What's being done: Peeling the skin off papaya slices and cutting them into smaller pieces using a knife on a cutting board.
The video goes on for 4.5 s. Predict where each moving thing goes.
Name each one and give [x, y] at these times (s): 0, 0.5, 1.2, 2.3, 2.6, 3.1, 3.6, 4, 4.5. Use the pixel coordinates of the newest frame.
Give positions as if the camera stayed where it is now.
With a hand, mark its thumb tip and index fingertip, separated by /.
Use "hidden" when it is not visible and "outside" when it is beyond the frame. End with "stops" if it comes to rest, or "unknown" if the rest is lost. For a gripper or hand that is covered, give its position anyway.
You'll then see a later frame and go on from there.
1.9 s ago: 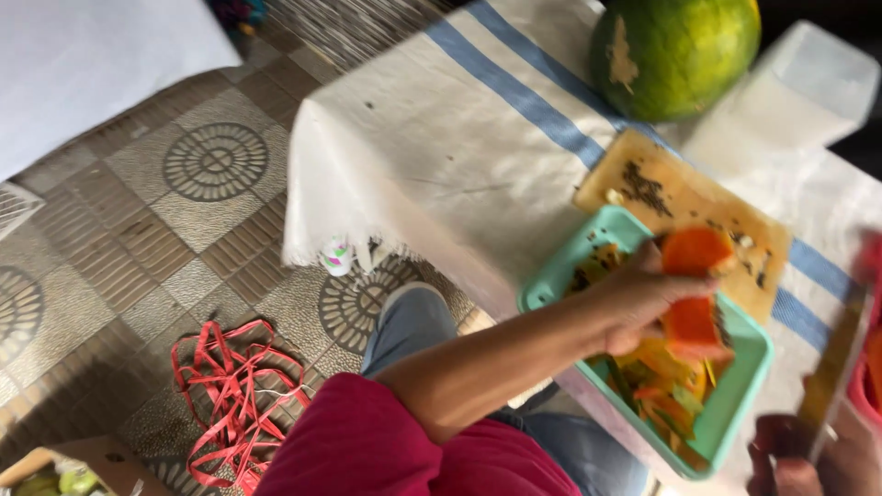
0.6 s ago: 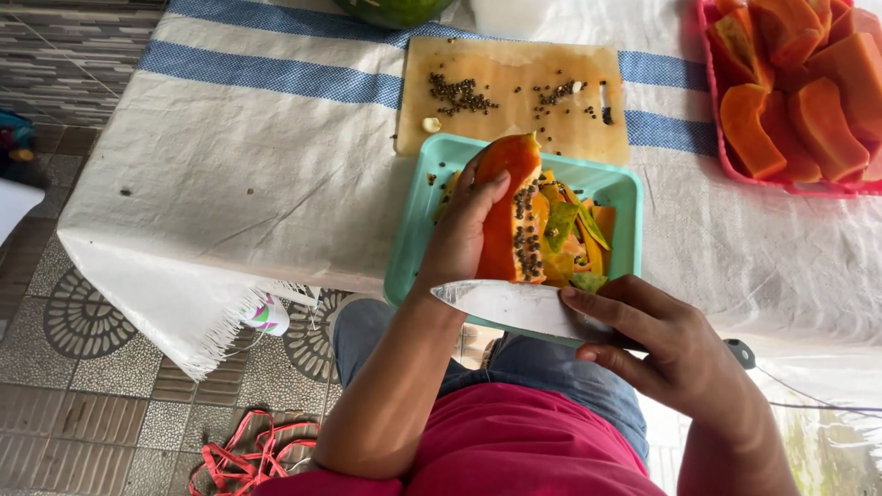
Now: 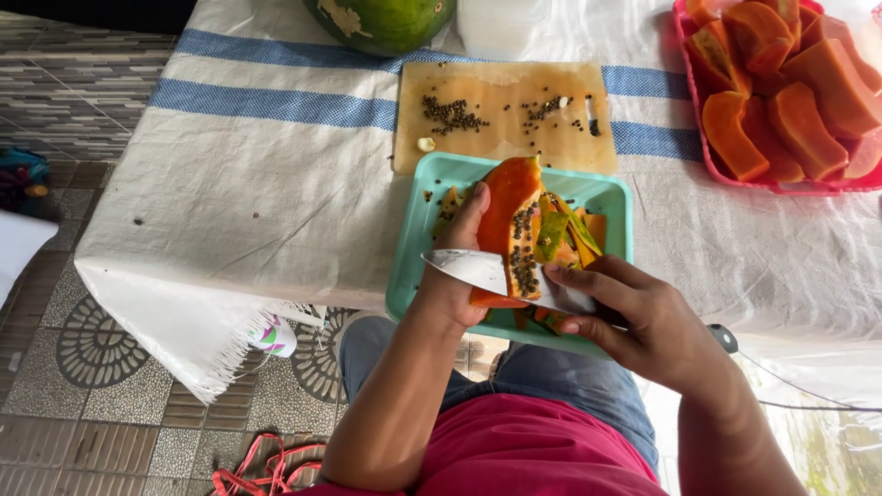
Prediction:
papaya slice: [507, 231] [507, 237] [501, 238] [492, 249] [484, 245] [490, 255] [466, 243] [489, 255] [493, 282]
black-handled kitchen knife: [558, 291] [560, 269] [559, 261] [567, 233] [569, 230] [555, 217] [552, 219] [575, 223] [571, 227]
left hand: [484, 188]/[534, 192] [484, 190]/[526, 196] [486, 196]/[516, 206] [482, 201]/[501, 193] [480, 198]/[496, 175] [501, 202]/[514, 181] [459, 184]/[499, 188] [472, 194]/[535, 208] [489, 220]/[543, 230]
right hand: [572, 326]/[557, 269] [566, 305]/[555, 248] [565, 298]/[554, 242] [570, 260]/[559, 214] [567, 246]/[536, 198] [542, 227]/[513, 178] [557, 240]/[553, 198] [583, 243]/[555, 193] [573, 241]/[538, 199]

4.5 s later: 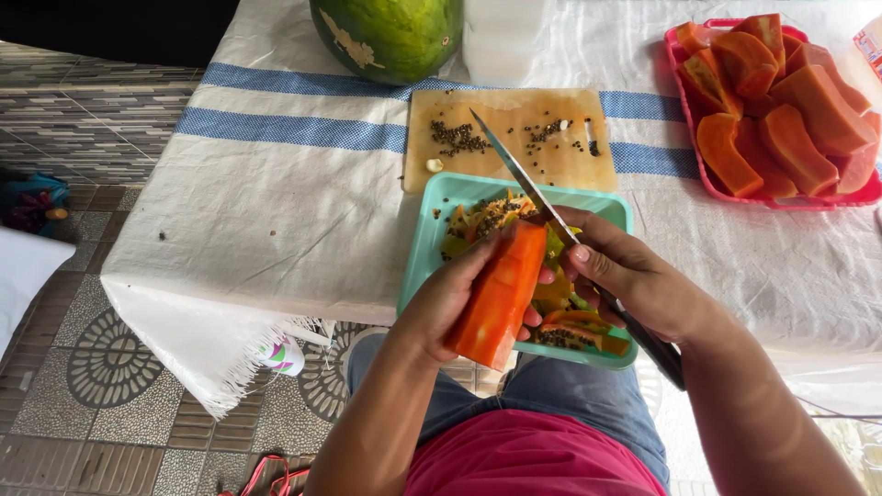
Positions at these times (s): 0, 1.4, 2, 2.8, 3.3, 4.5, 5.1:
papaya slice: [499, 293] [486, 253] [484, 246] [482, 248] [491, 262] [490, 252] [466, 248]
black-handled kitchen knife: [571, 241] [565, 264] [526, 325] [512, 326] [519, 305] [551, 215] [544, 196]
left hand: [494, 235]/[545, 245] [470, 206]/[490, 219] [457, 198]/[486, 197] [449, 195]/[470, 191] [470, 204]/[491, 204] [516, 183]/[520, 184] [466, 182]/[488, 192]
right hand: [573, 253]/[539, 216] [578, 291]/[532, 265] [540, 355]/[517, 280] [526, 355]/[512, 278] [523, 341]/[514, 272] [551, 213]/[521, 181] [555, 221]/[521, 187]

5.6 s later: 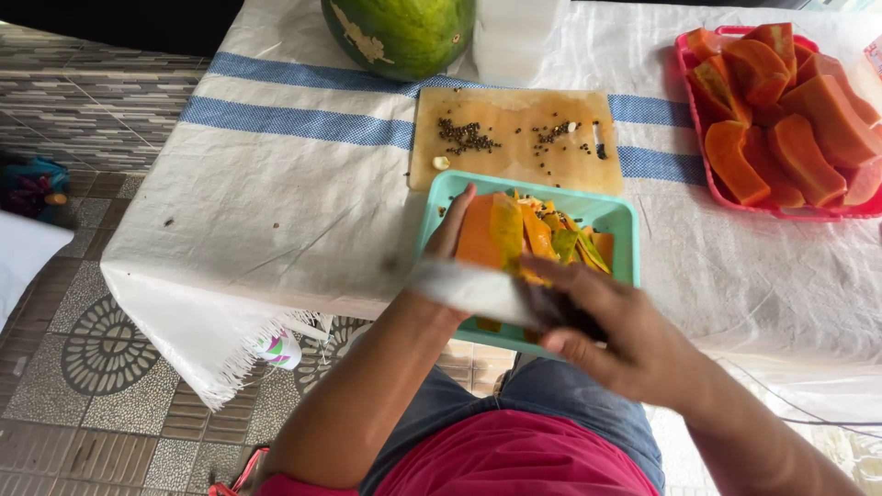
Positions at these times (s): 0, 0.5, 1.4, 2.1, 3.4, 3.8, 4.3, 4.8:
papaya slice: [489, 240] [483, 243] [489, 244] [492, 254] [504, 278] [514, 275] [508, 267] [442, 250]
black-handled kitchen knife: [531, 303] [524, 319] [533, 303] [543, 284] [557, 242] [563, 235] [574, 236] [586, 219]
left hand: [471, 182]/[523, 224] [467, 180]/[493, 198] [469, 183]/[495, 184] [475, 191]/[497, 189] [499, 214]/[532, 200] [531, 266]/[546, 200] [529, 261]/[551, 207] [459, 233]/[468, 186]
right hand: [548, 340]/[523, 266] [541, 356]/[522, 275] [539, 339]/[532, 261] [547, 319]/[539, 254] [565, 272]/[553, 215] [582, 269]/[562, 212] [593, 247]/[558, 209] [575, 241]/[561, 200]

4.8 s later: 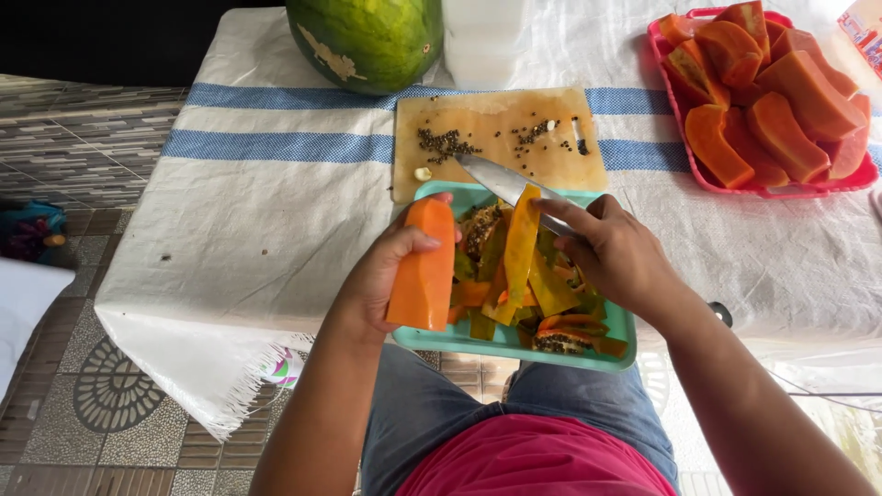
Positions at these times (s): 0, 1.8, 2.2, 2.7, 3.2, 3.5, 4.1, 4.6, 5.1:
papaya slice: [423, 265] [724, 132] [745, 129] stops
black-handled kitchen knife: [568, 218] outside [863, 251] [810, 225] [783, 180] [765, 182] [597, 180] [644, 166] [631, 184]
left hand: [438, 246]/[446, 196] [730, 74]/[709, 87] [734, 71]/[703, 90] [632, 84]/[615, 101] [403, 198]/[395, 199] [390, 195]/[389, 195] [384, 186]/[390, 180] [386, 193]/[385, 192] [388, 192]/[382, 195]
right hand: [559, 241]/[541, 201] [835, 272]/[864, 230] [819, 265]/[850, 222] [767, 257]/[800, 204] [720, 188]/[773, 145] [688, 204]/[721, 170] [580, 243]/[557, 228] [626, 249]/[603, 229] [607, 253]/[599, 246]

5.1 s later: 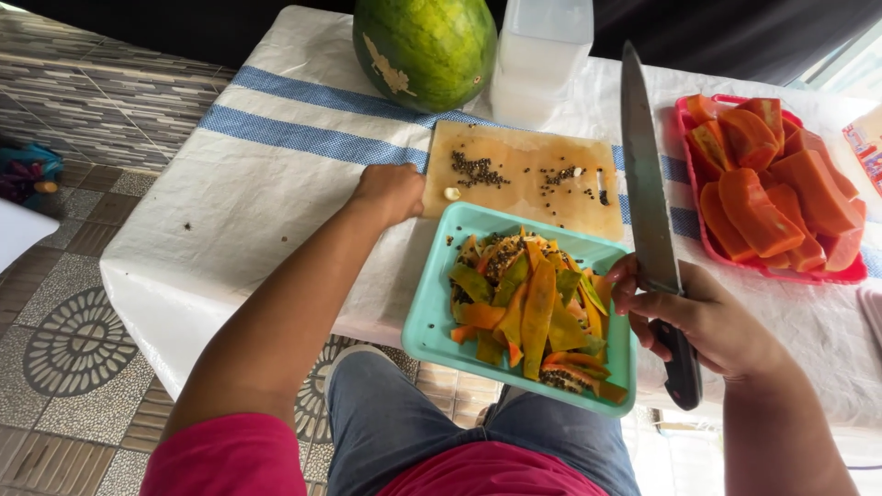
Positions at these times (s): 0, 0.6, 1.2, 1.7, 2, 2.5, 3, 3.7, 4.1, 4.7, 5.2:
black-handled kitchen knife: [656, 241] [683, 248] [625, 250] [664, 208] [663, 207] [667, 198] [686, 212] [703, 219] [709, 212] [667, 227] [667, 245]
tan plastic cutting board: [524, 178] [524, 178] [524, 178] [527, 177] [526, 175] [526, 169] [532, 188] [544, 182] [548, 175] [516, 193] [510, 188]
teal plastic tray: [524, 304] [524, 304] [515, 308] [492, 320] stops
left hand: [411, 204]/[405, 206] [449, 221]/[452, 222] [427, 163]/[437, 193] [423, 169]/[417, 201] [420, 178]/[413, 194] [426, 183]/[420, 184] [419, 208]/[417, 197] [422, 228]/[427, 209] [422, 187]/[434, 203] [401, 167]/[417, 176] [396, 167]/[408, 171]
right hand: [624, 301]/[617, 293] [656, 286]/[646, 270] [619, 285]/[612, 267] [630, 243]/[630, 229] [627, 234]/[630, 223] [623, 221]/[634, 211] [639, 260]/[659, 249] [648, 257]/[652, 242] [653, 251]/[657, 233] [629, 267]/[629, 246] [677, 267]/[667, 255]

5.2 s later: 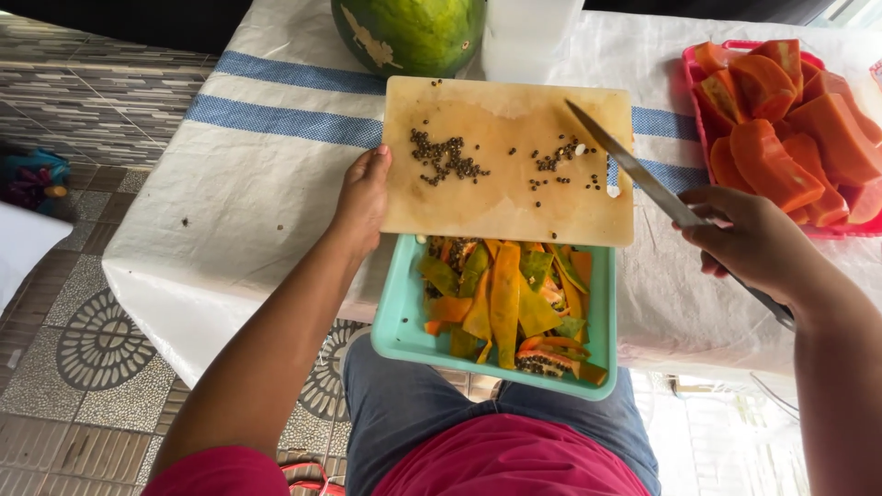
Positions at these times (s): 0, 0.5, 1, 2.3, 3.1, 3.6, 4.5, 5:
black-handled kitchen knife: [675, 209] [673, 270] [614, 114] [633, 213] [613, 217] [667, 229] [708, 186] [683, 250]
tan plastic cutting board: [507, 160] [508, 154] [522, 158] [525, 144] [535, 136] [505, 140] [460, 159] [425, 164]
left hand: [385, 146]/[398, 150] [384, 142]/[402, 145] [402, 135]/[418, 144] [394, 137]/[393, 165] [395, 133]/[394, 163] [363, 138]/[371, 161] [322, 146]/[335, 150] [290, 159]/[300, 159]
right hand: [687, 232]/[676, 219] [697, 281]/[671, 263] [629, 105]/[609, 110] [652, 214]/[626, 201] [618, 218]/[597, 206] [681, 233]/[663, 215] [724, 198]/[720, 191] [709, 258]/[696, 246]

